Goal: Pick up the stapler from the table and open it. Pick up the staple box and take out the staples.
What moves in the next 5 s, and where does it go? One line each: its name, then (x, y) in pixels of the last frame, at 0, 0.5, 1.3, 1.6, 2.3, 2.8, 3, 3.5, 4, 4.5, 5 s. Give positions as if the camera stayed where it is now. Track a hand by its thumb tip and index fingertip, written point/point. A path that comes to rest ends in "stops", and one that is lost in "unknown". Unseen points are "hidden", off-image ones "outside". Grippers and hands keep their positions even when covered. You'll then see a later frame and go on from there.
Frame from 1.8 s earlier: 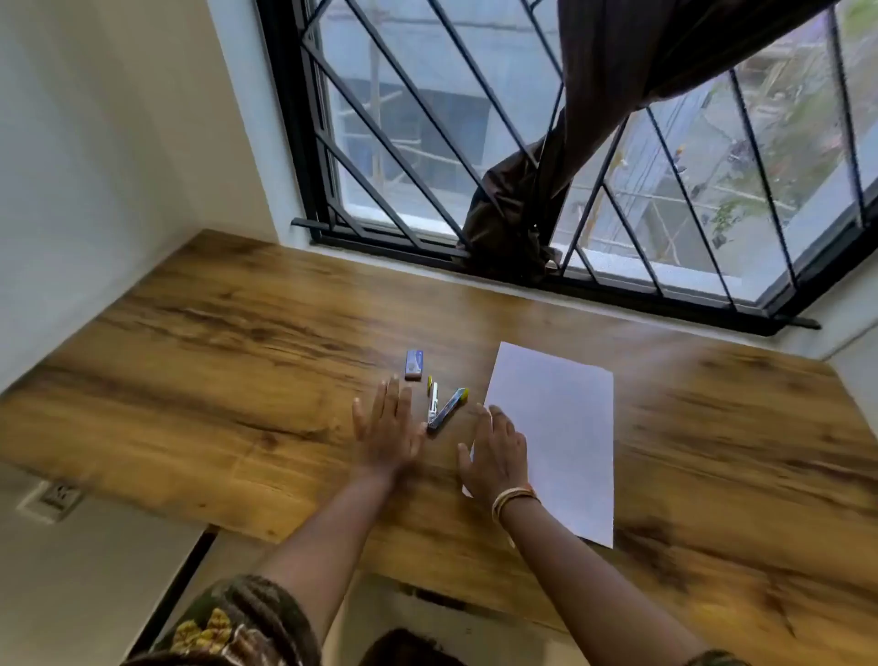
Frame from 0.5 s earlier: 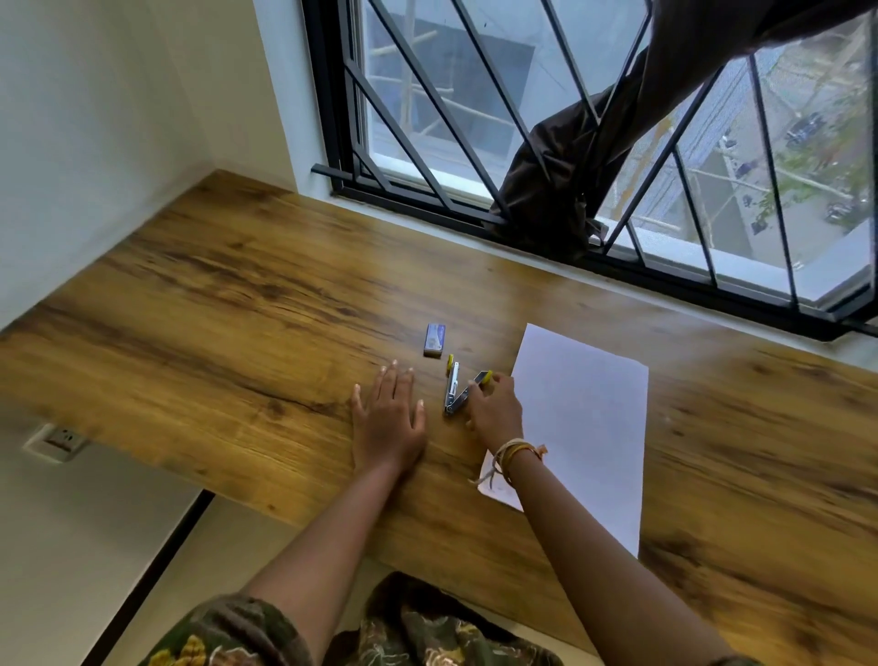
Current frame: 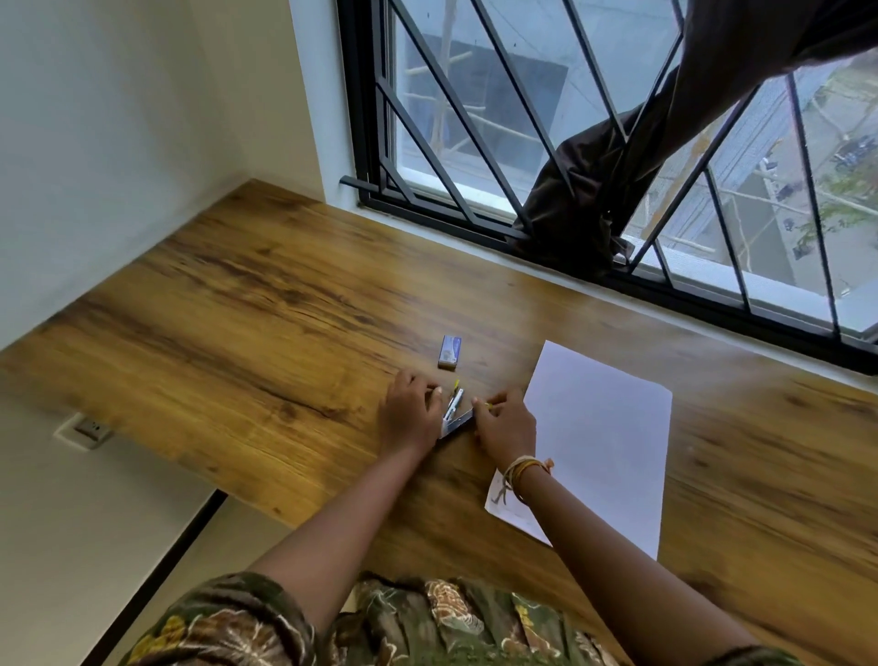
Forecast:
metal stapler with yellow tips: (456, 415) (454, 409) (411, 394) (416, 397) (417, 407) (420, 417) stops
left hand: (435, 390)/(431, 388) (444, 382)/(435, 385) (388, 348)/(417, 362) (391, 348)/(416, 361) (398, 360)/(419, 359) (408, 363)/(425, 362) (410, 367)/(423, 369) (409, 364)/(426, 367) stops
right hand: (472, 398)/(484, 405) (469, 408)/(470, 399) (427, 432)/(431, 426) (435, 449)/(438, 432) (422, 362)/(414, 357) (425, 363)/(414, 361) (427, 373)/(416, 376) (427, 393)/(415, 389) (437, 391)/(429, 367) (446, 378)/(425, 360) (446, 370)/(427, 361)

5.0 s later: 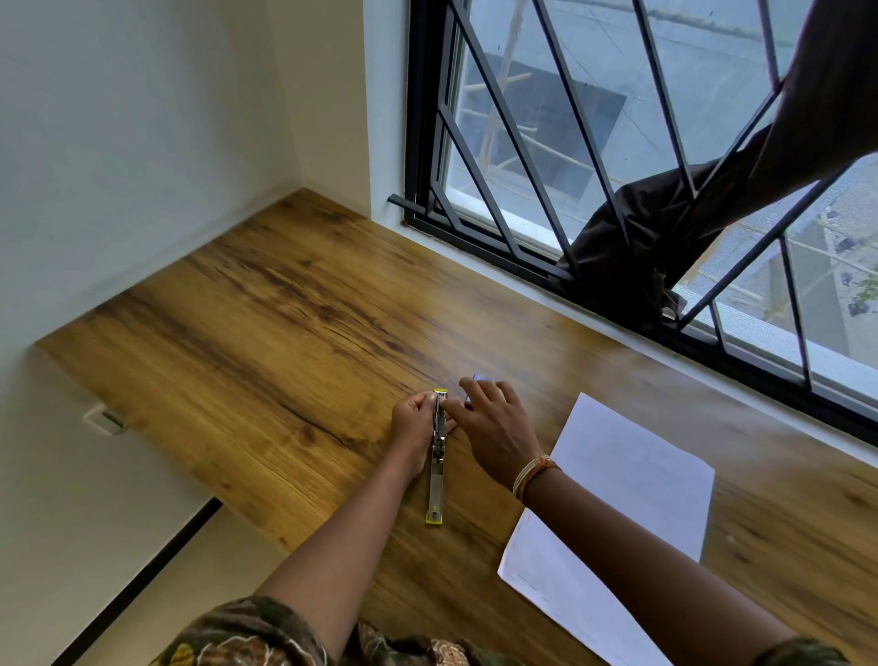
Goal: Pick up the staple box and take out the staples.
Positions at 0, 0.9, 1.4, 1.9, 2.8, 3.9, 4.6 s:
tiny leftover staple piece: hidden hidden hidden hidden hidden (493, 408) (524, 405)
right hand: (473, 414)/(454, 401) (476, 406)/(446, 392) (479, 409)/(450, 389) (474, 418)/(450, 405) (447, 407)/(446, 410) (491, 410)/(497, 415) (532, 398)/(529, 398)

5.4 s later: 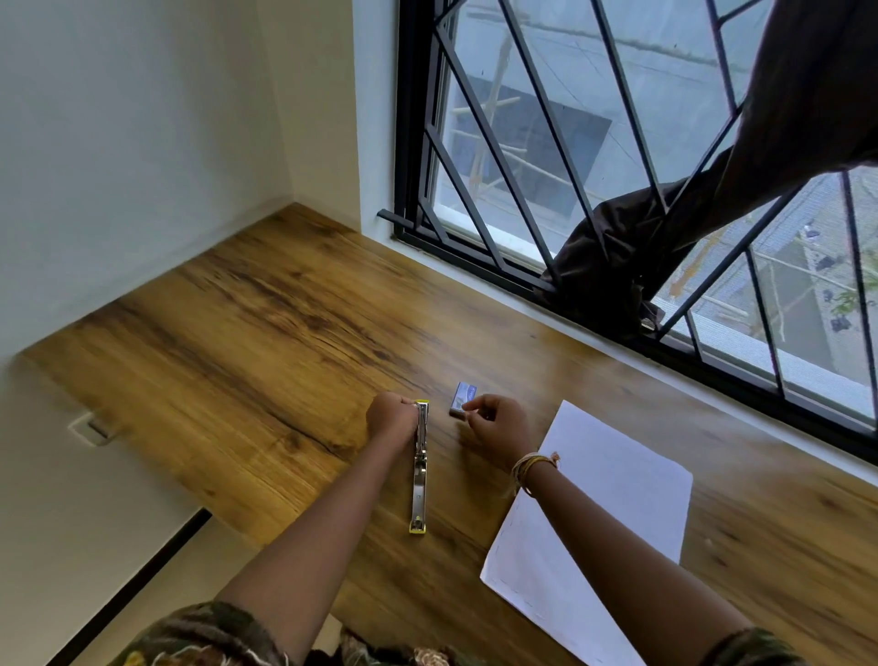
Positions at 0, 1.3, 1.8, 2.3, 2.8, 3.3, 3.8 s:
small blue staple box: (462, 400) (411, 389) (420, 397) (406, 383) stops
left hand: (409, 408)/(413, 407) (402, 372)/(432, 393) (413, 373)/(443, 394) (390, 363)/(425, 376) stops
right hand: (468, 415)/(463, 410) (415, 377)/(416, 372) (428, 359)/(431, 385) (412, 416)/(413, 400) (411, 418)/(415, 418) (409, 416)/(411, 410) (409, 423)/(410, 422)

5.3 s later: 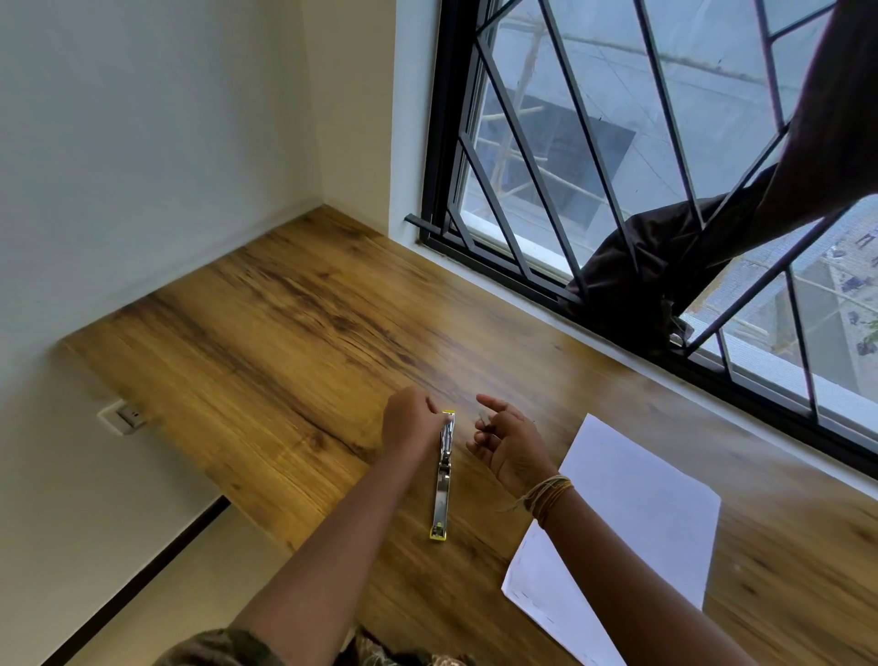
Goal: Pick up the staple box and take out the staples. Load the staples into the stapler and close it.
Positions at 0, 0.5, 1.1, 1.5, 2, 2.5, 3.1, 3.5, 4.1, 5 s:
metal stapler with yellow tips: (444, 474) (444, 474) (444, 474) (444, 474) (444, 474) (444, 474) (451, 480) (458, 478) (466, 483) (463, 485)
strip of silver staples: (484, 423) (482, 420) (478, 411) (478, 403) (467, 401) (475, 415) (485, 421) (481, 429) (473, 445) (465, 442)
left hand: (452, 416)/(438, 419) (475, 407)/(473, 406) (488, 412)/(481, 399) (474, 403)/(472, 401) (465, 401)/(461, 404) (444, 415)/(443, 421) (461, 444)/(440, 426) (468, 437)/(457, 445) (459, 427)/(462, 440) (459, 425)/(463, 441)
right hand: (490, 424)/(475, 403) (493, 415)/(484, 407) (484, 411)/(481, 406) (481, 410)/(482, 400) (472, 410)/(470, 394) (472, 418)/(472, 406) (481, 430)/(486, 419) (476, 438)/(481, 427) (468, 451)/(469, 440) (470, 450)/(464, 446)

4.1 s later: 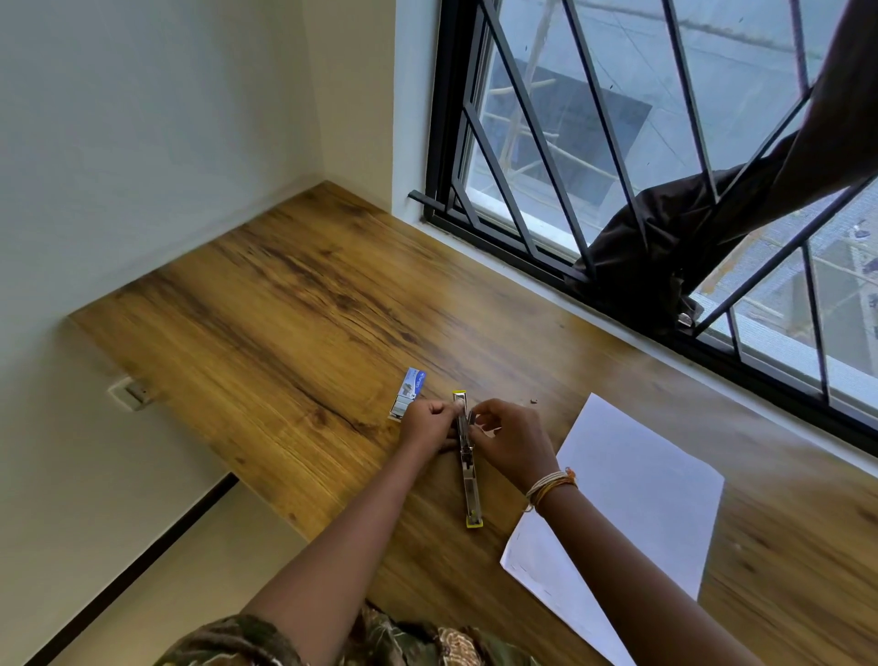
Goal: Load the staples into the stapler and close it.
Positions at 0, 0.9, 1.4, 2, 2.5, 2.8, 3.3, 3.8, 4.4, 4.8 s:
right hand: (469, 428)/(470, 417) (471, 427)/(466, 423) (471, 424)/(466, 422) (485, 423)/(468, 429) (495, 417)/(472, 421) (498, 427)/(474, 425) (499, 420)/(475, 406) (498, 428)/(471, 416) (460, 437)/(479, 392) (470, 423)/(490, 381)

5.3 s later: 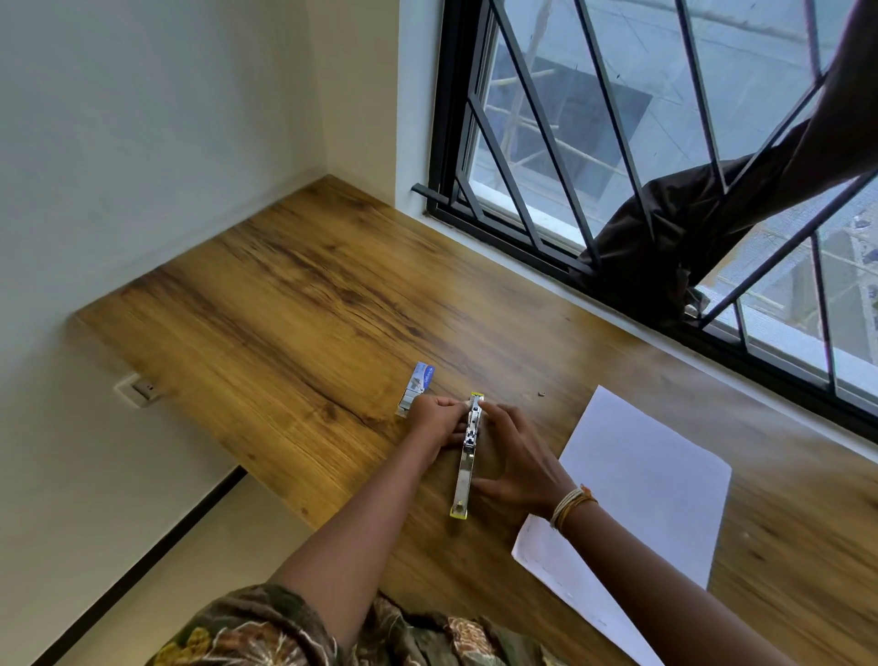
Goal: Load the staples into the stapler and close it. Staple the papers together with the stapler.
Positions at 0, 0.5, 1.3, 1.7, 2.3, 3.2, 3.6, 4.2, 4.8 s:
metal stapler with yellow tips: (468, 453) (476, 418) (549, 476) (580, 513) (623, 537) (604, 485) (572, 522) (552, 498) (544, 503)
white paper sheets: (634, 511) (634, 511) (634, 511) (635, 520) (618, 516) (603, 456) (595, 438) stops
left hand: (472, 406)/(468, 410) (468, 408)/(464, 412) (502, 468)/(501, 467) (544, 542)/(515, 492) (520, 455)/(521, 419) (536, 514)/(528, 513) (532, 486)/(529, 487) stops
right hand: (462, 477)/(478, 401) (478, 425)/(493, 394) (539, 455)/(551, 443) (571, 490)/(591, 485) (622, 515)/(637, 506) (614, 466)/(592, 467) (558, 518)/(557, 512) (543, 500)/(554, 503) (550, 471)/(532, 493)

